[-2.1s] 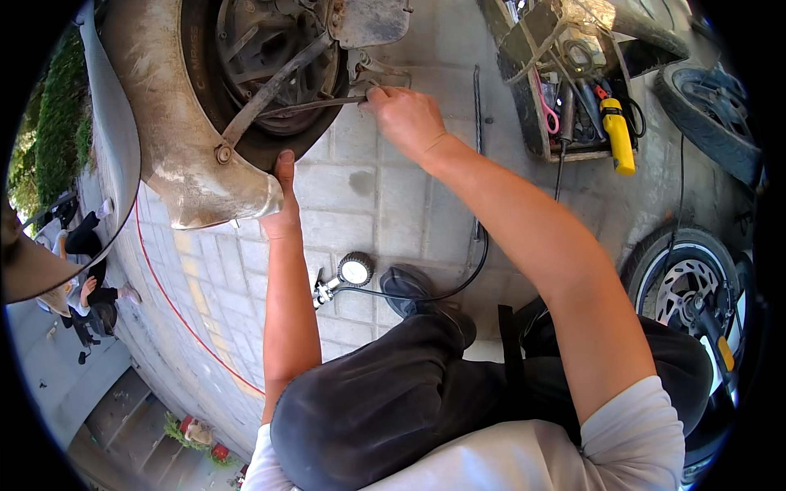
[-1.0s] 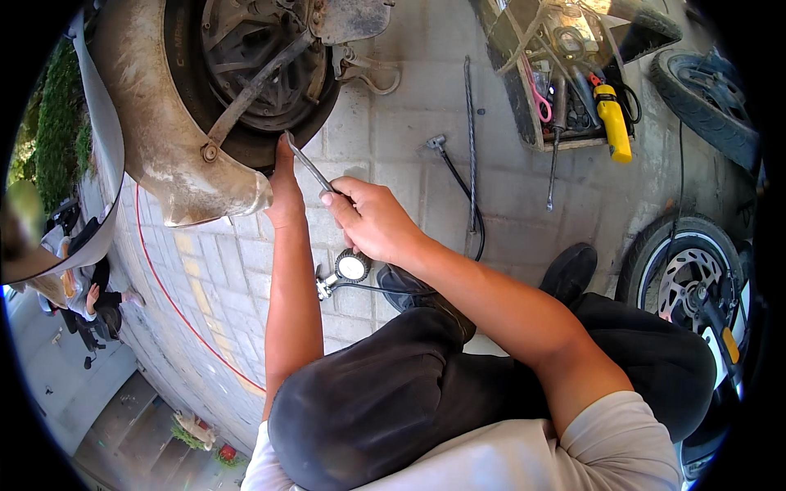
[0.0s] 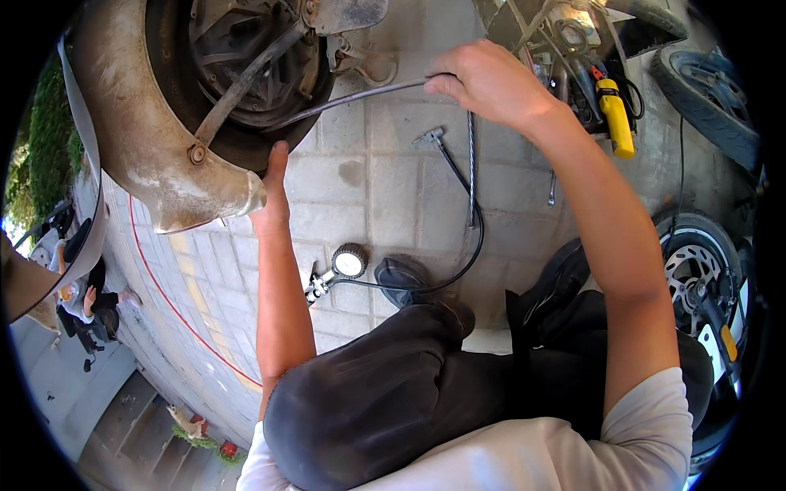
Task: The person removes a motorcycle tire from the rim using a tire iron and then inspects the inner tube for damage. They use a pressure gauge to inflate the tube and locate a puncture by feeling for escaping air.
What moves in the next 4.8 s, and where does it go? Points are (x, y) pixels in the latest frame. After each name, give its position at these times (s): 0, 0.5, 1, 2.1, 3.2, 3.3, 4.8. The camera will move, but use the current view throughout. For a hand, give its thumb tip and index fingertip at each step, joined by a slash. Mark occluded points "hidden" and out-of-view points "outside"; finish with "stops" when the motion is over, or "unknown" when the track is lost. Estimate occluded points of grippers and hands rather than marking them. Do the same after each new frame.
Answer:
smooth steel tire iron: (359, 96) (322, 100) (314, 104) (417, 181) stops
dusty black motorcycle tire: (233, 145) (240, 149) (245, 144) (257, 136) (265, 148) (268, 146) (263, 153)
left hand: (281, 148)/(240, 136) (276, 153)/(245, 146) (289, 146)/(246, 141) (296, 145)/(267, 140) (291, 144)/(253, 144) (293, 140)/(254, 140) (294, 141)/(259, 140)
right hand: (433, 90)/(436, 81) (381, 85)/(384, 81) (332, 103)/(339, 98) (431, 152)/(446, 147) (331, 139)/(303, 95) (335, 139)/(309, 96) (337, 138)/(313, 105)

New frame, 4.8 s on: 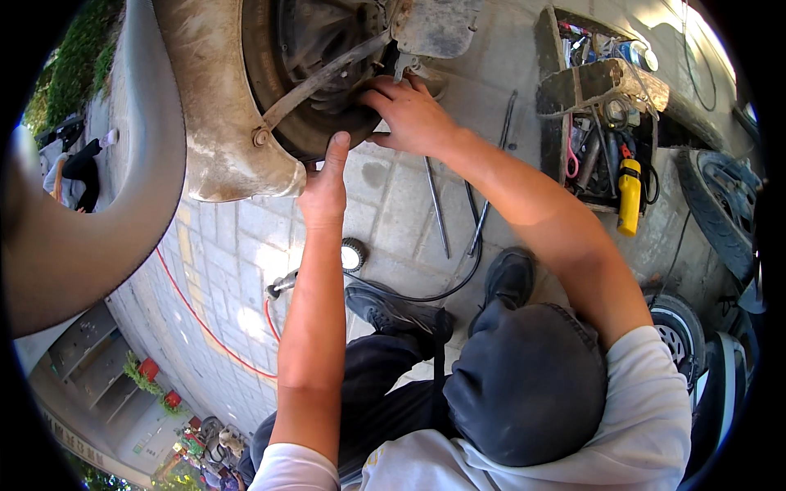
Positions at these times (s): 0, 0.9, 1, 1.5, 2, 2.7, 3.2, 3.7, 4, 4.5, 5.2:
right hand: (375, 138)/(362, 101) (367, 157)/(363, 115) (364, 155)/(361, 115) (358, 163)/(359, 118) (358, 172)/(363, 129) (353, 172)/(351, 123) (354, 157)/(359, 124) (336, 104)/(341, 113) (335, 105)/(331, 113) (353, 101)/(355, 107) (363, 99)/(364, 103)

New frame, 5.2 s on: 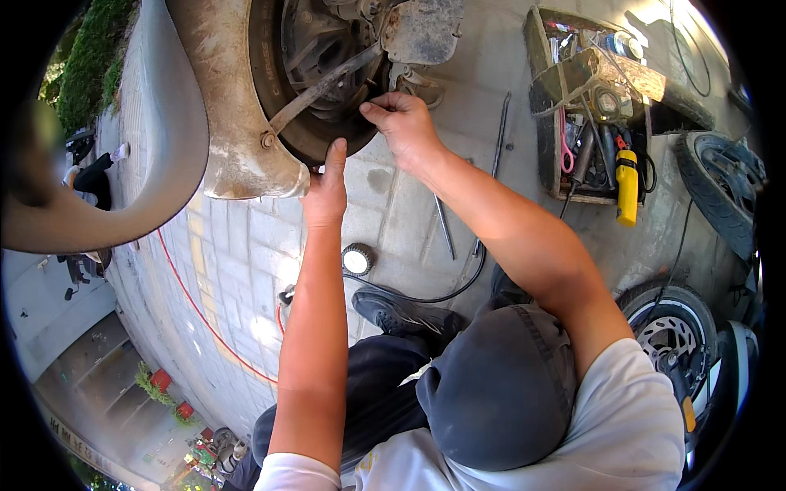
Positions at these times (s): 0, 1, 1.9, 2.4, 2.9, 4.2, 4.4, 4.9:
black rubber inner tube: hidden (387, 81) (412, 95) (398, 147) (409, 99) (421, 105) (426, 104) (397, 116)
left hand: (339, 140)/(316, 126) (331, 131)/(298, 120) (330, 132)/(295, 129) (333, 145)/(305, 136) (338, 134)/(295, 128) (343, 143)/(312, 133) (334, 137)/(294, 130) (332, 136)/(292, 127)
right hand: (361, 106)/(363, 110) (381, 120)/(381, 106) (378, 120)/(373, 84) (419, 171)/(416, 158) (384, 134)/(375, 91) (399, 147)/(390, 102) (386, 130)/(374, 90) (396, 129)/(397, 114)

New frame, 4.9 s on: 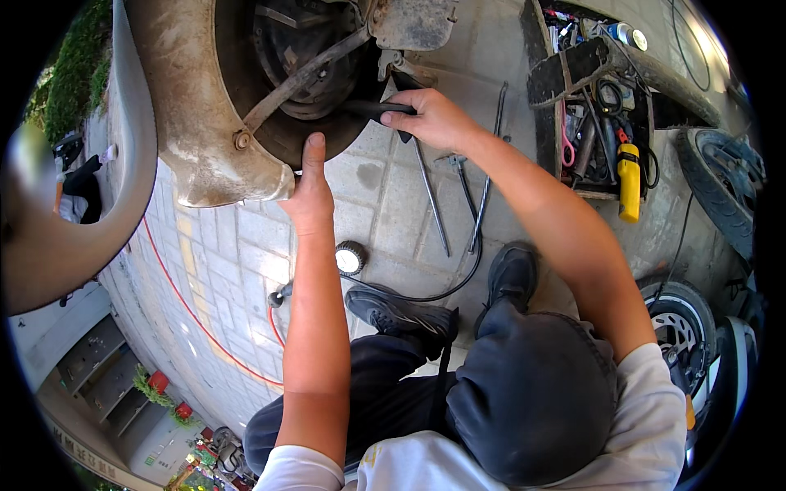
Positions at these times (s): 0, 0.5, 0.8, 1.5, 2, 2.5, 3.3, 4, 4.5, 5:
black rubber inner tube: (387, 110) (409, 91) (401, 83) (400, 89) (383, 111) (393, 92) (362, 88) (338, 121) (358, 113) (369, 125)
left hand: (317, 134)/(274, 126) (340, 137)/(305, 127) (323, 136)/(282, 126) (321, 138)/(288, 130) (335, 135)/(303, 127) (341, 143)/(303, 128) (317, 145)/(272, 132) (339, 151)/(306, 136) (331, 156)/(294, 137) (344, 141)/(308, 129)
right hand: (386, 124)/(386, 108) (379, 121)/(372, 80) (389, 124)/(388, 113) (367, 137)/(362, 90) (381, 142)/(412, 144) (415, 136)/(422, 101) (347, 111)/(360, 104) (359, 157)/(364, 163) (366, 143)/(362, 125) (363, 158)/(347, 105)

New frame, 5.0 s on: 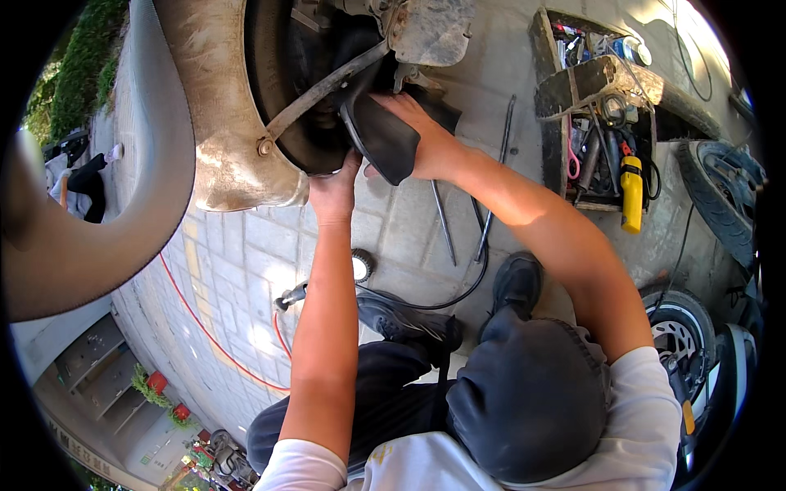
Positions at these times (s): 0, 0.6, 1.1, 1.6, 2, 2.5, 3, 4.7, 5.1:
dusty black motorcycle tire: (305, 150) (295, 147) (298, 152) (295, 154) (292, 151) (286, 146) (293, 144) (316, 149) (313, 145)
black rubber inner tube: (381, 135) (365, 141) (369, 144) (362, 153) (361, 146) (350, 145) (355, 146) (374, 145) (371, 144)
left hand: (356, 150)/(320, 137) (326, 165)/(302, 127) (333, 167)/(307, 141) (328, 168)/(303, 131) (324, 167)/(302, 136) (317, 168)/(288, 133) (323, 169)/(299, 133) (341, 167)/(315, 131) (333, 171)/(305, 131)
right hand: (375, 168)/(361, 115) (360, 139)/(348, 118) (353, 121)/(341, 113) (354, 126)/(343, 110) (352, 150)/(346, 115) (429, 195)/(442, 193) (427, 170)/(433, 170) (380, 150)/(364, 132) (372, 146)/(360, 136)

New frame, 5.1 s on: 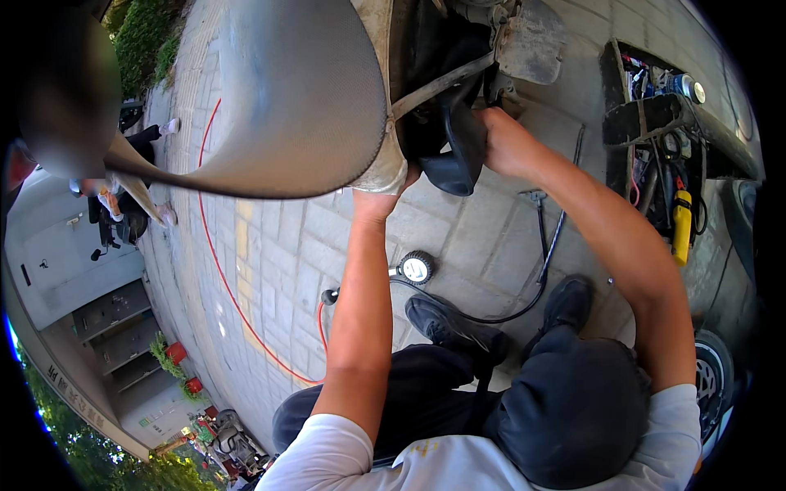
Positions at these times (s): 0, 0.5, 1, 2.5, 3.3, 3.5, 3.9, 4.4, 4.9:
black rubber inner tube: (459, 147) (445, 156) (455, 152) (502, 111) (428, 199) (416, 207) (445, 199) (447, 204) (476, 207)
left hand: (416, 168)/(392, 125) (427, 165)/(406, 133) (434, 165)/(406, 140) (433, 171)/(404, 141) (443, 219)/(420, 196) (413, 209)/(411, 186) (444, 203)/(460, 186) (450, 204)/(459, 191) (457, 262)/(471, 215)
right hand: (460, 149)/(449, 137) (456, 139)/(453, 133) (516, 197)/(514, 178) (525, 113)/(515, 117) (474, 319)/(449, 284) (526, 335)/(516, 304) (579, 305)/(586, 280) (480, 212)/(484, 195) (466, 236)/(463, 223)

